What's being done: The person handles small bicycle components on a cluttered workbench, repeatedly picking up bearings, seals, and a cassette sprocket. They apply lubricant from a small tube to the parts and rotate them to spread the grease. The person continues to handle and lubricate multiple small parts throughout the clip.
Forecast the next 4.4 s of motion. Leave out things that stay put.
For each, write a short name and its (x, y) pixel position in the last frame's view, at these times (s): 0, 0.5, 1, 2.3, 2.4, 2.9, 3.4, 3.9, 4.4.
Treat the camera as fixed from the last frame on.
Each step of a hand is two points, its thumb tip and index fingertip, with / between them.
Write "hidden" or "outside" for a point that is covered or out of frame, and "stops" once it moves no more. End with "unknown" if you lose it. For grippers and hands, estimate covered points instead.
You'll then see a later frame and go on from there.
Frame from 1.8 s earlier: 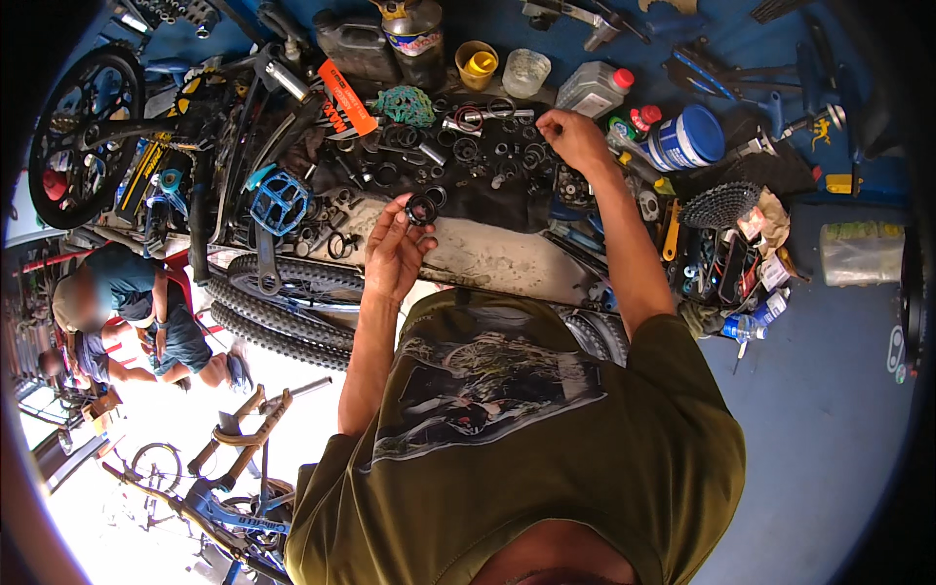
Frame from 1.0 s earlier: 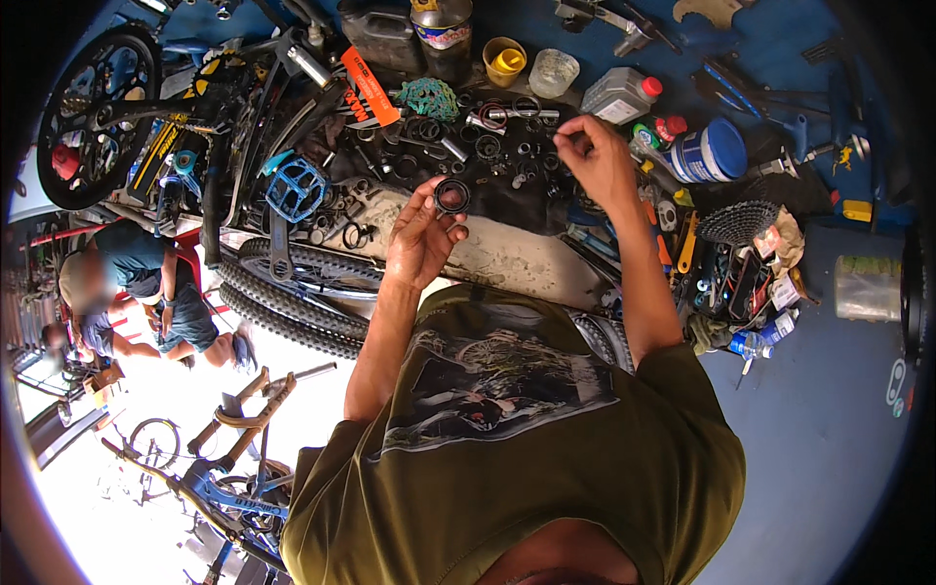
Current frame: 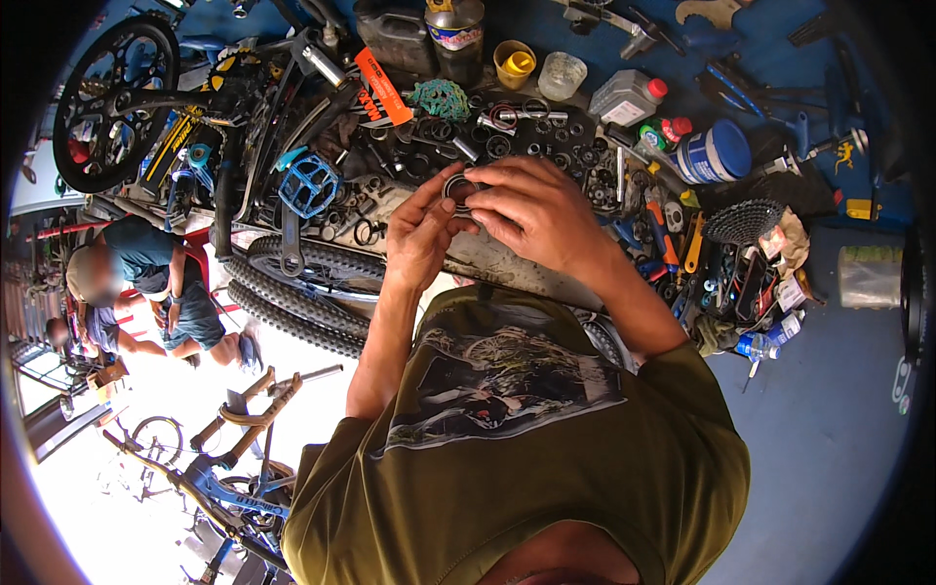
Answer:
black bottom bracket bearing cup: (461, 193) (461, 196) (462, 198) (464, 179) (465, 179) (474, 177) (441, 189) (451, 192) (453, 199)
thin black bearing seal ring: (461, 189) (461, 193) (462, 195) hidden hidden hidden (441, 189) (451, 191) (453, 199)
left hand: (448, 200)/(457, 166) (449, 203)/(452, 166) (452, 198)/(456, 165) (464, 188)/(454, 151) (465, 189)/(457, 150) (476, 192)/(465, 149) (395, 154)/(452, 170) (425, 162)/(458, 174) (429, 167)/(457, 179)
right hand: (484, 218)/(476, 196) (485, 201)/(471, 176) (482, 198)/(472, 178) (472, 173)/(458, 156) (472, 174)/(457, 157) (478, 173)/(460, 164) (462, 207)/(472, 180) (449, 210)/(455, 166) (455, 191)/(461, 181)

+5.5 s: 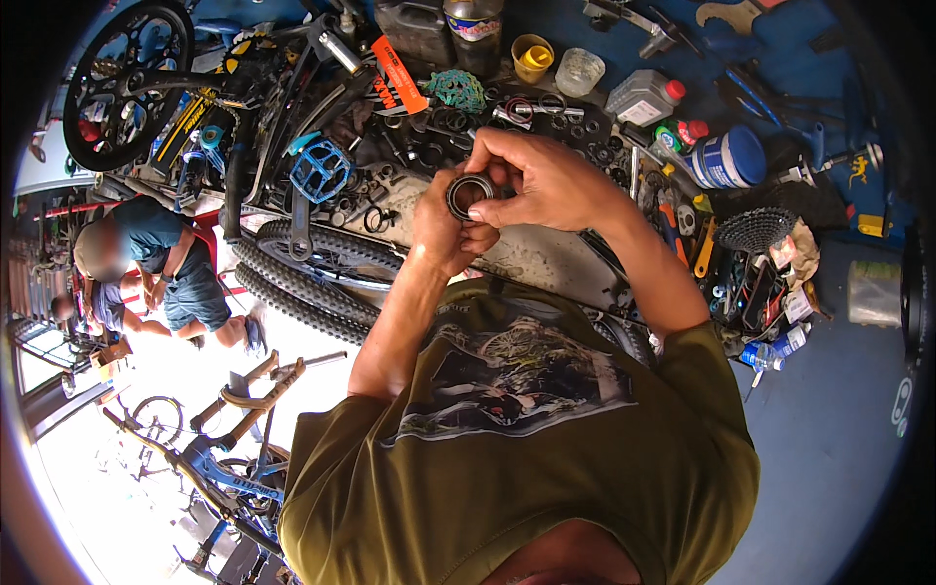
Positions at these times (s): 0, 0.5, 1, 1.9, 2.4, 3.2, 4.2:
black bottom bracket bearing cup: (469, 196) (470, 202) (465, 188) (470, 187) (459, 199) (491, 184) (491, 184)
left hand: (456, 167)/(488, 185) (454, 180)/(481, 191) (438, 166)/(459, 177) (443, 158)/(462, 175) (431, 178)/(449, 182) (470, 205)/(469, 163) (467, 184)/(459, 169)
right hand: (480, 216)/(484, 177) (461, 195)/(469, 187) (522, 171)/(502, 146) (534, 204)/(500, 187) (518, 241)/(489, 214) (496, 208)/(509, 172) (583, 178)/(592, 158)

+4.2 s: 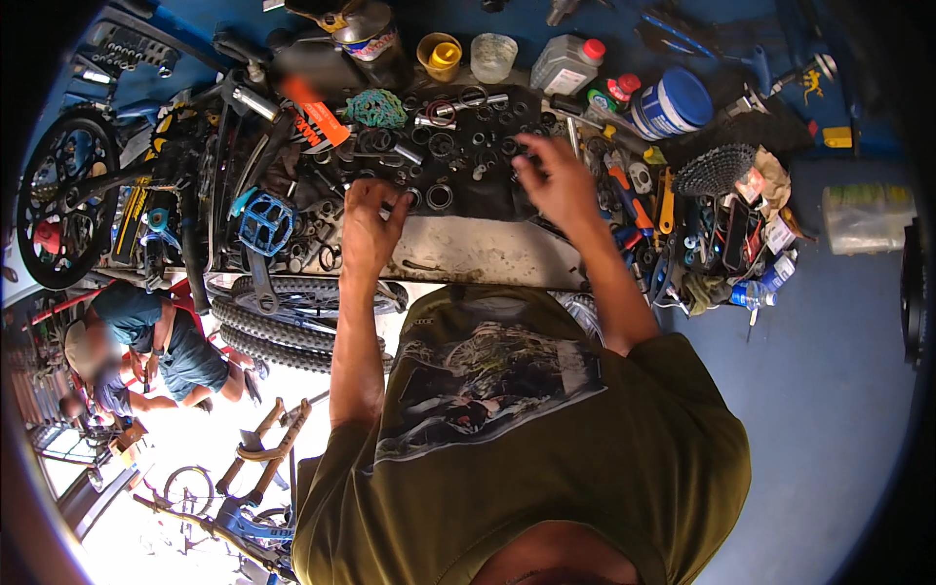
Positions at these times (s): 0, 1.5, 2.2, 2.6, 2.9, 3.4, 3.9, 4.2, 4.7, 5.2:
blue grease syringe: hidden (617, 177) (524, 218) (517, 234) (515, 231) (516, 226) (525, 222) (535, 99) (492, 161) (516, 140)
black toothed derailleur pulley: hidden (466, 144) (407, 225) (416, 226) (419, 223) (434, 223) (426, 220) (365, 211) (400, 206) (414, 200)
left hand: (405, 201)/(393, 188) (477, 137)/(462, 142) (396, 267)/(382, 179) (434, 273)/(401, 176) (438, 271)/(402, 174) (435, 262)/(417, 175) (426, 257)/(415, 175) (336, 234)/(353, 183) (420, 230)/(384, 189) (441, 222)/(388, 168)
right hand: (518, 165)/(523, 142) (613, 183)/(620, 148) (710, 136)/(592, 220) (698, 187)/(577, 267) (692, 187)/(575, 266) (695, 185)/(571, 271) (673, 152)/(558, 240) (508, 100)/(483, 89) (499, 168)/(495, 156) (487, 151)/(488, 146)

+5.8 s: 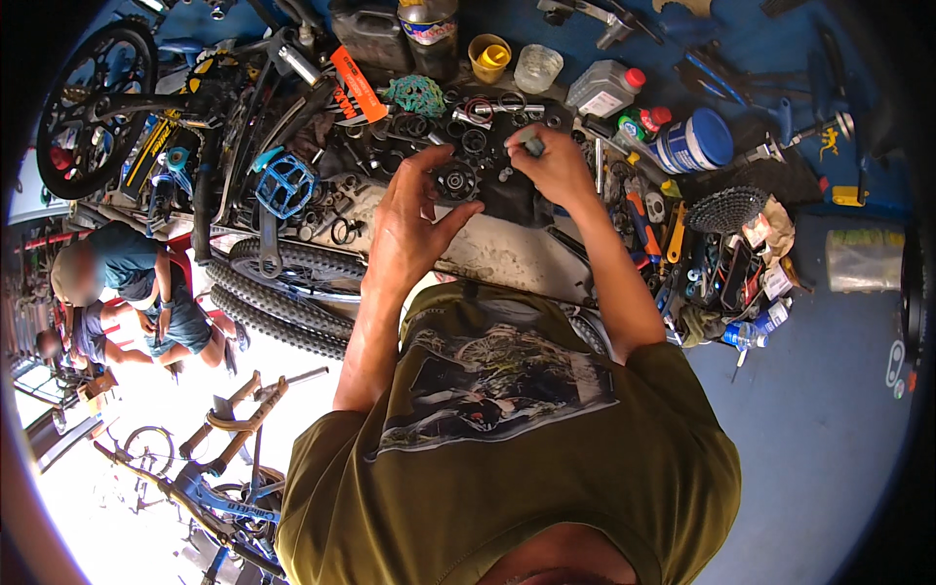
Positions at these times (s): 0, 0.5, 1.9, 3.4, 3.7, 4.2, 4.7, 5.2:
blue grease syringe: (532, 146) (516, 160) (498, 161) (530, 160) (530, 166) (532, 215) (609, 189) (568, 190)
left hand: (475, 209)/(444, 151) (466, 206)/(439, 157) (471, 202)/(446, 139) (442, 170)/(449, 170) (444, 168)/(453, 161) (408, 212)/(428, 130) (410, 212)/(438, 140) (437, 234)/(456, 148)
right hand: (510, 154)/(512, 144) (510, 174)/(512, 153) (471, 171)/(467, 151) (479, 170)/(475, 156) (480, 170)/(483, 149) (484, 209)/(469, 204) (580, 178)/(553, 160) (713, 144)/(614, 200)

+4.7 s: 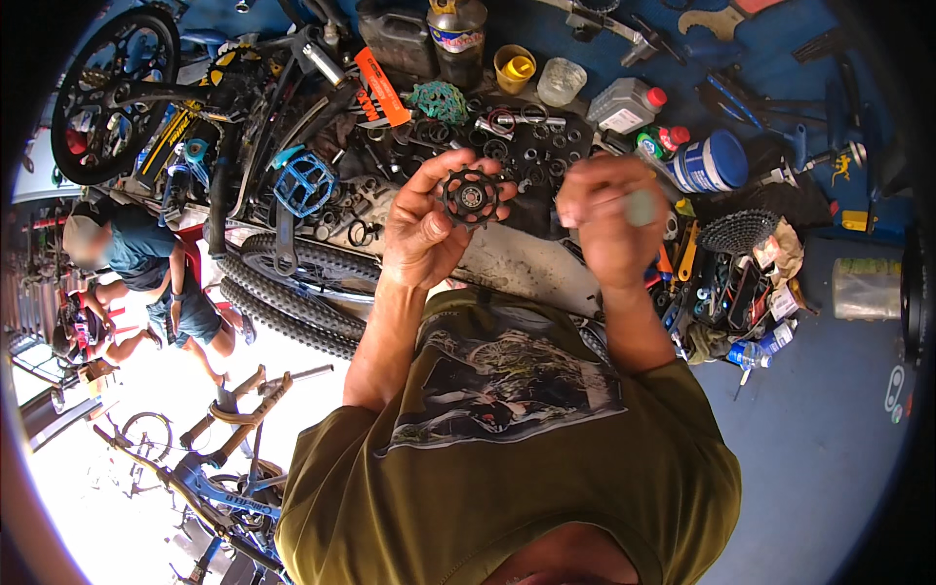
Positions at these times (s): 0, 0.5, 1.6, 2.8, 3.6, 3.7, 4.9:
blue grease syringe: (632, 212) (596, 213) (685, 140) (551, 154) (509, 161) (510, 160) (610, 126)
black toothed derailleur pulley: (469, 196) (493, 209) (459, 188) (464, 170) stops
left hand: (437, 222)/(466, 151) (463, 246)/(483, 161) (420, 194)/(459, 151) (454, 182)/(452, 149) (461, 187)/(459, 157) (461, 186)/(459, 157) (473, 178)/(465, 168)
right hand: (605, 200)/(579, 180) (734, 177)/(640, 226) (719, 126)/(642, 111) (519, 170)/(524, 159) (473, 171)/(483, 150) (474, 174)/(482, 153) (570, 122)/(560, 116)

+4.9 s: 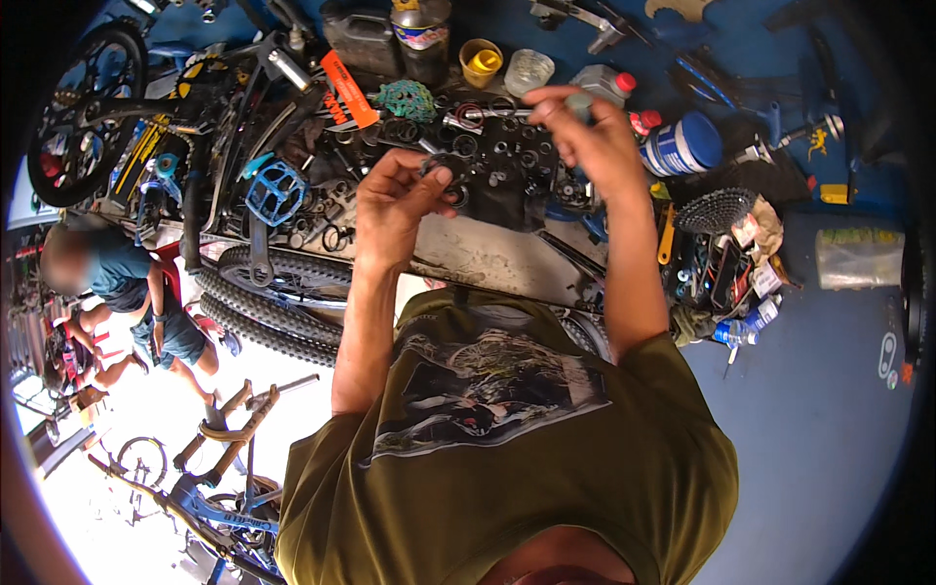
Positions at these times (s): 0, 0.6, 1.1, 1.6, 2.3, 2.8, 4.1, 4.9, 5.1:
blue grease syringe: (581, 114) (571, 161) (547, 161) (513, 162) (522, 136) hidden (516, 213) (519, 198) (516, 193)
black toothed derailleur pulley: (437, 170) (420, 184) (419, 185) (433, 176) (428, 183) (443, 183) (452, 212) (419, 159) (471, 184)
small metal pulley dust cap: hidden hidden (492, 177) (469, 166) (427, 182) hidden hidden hidden hidden
small metal pulley dust cap: hidden hidden hidden hidden hidden (493, 180) (452, 209) (416, 160) (469, 183)
left hand: (443, 174)/(436, 165) (420, 186)/(416, 170) (404, 190)/(408, 175) (419, 185)/(420, 167) (431, 187)/(427, 172) (438, 191)/(432, 161) (450, 220)/(440, 201) (430, 166)/(433, 151) (462, 179)/(463, 165)
right hand: (540, 113)/(530, 107) (557, 164)/(557, 156) (499, 180)/(496, 171) (479, 173)/(479, 160) (479, 145)/(479, 133) (512, 182)/(506, 171) (484, 224)/(469, 202) (482, 263)/(458, 148) (484, 264)/(463, 139)

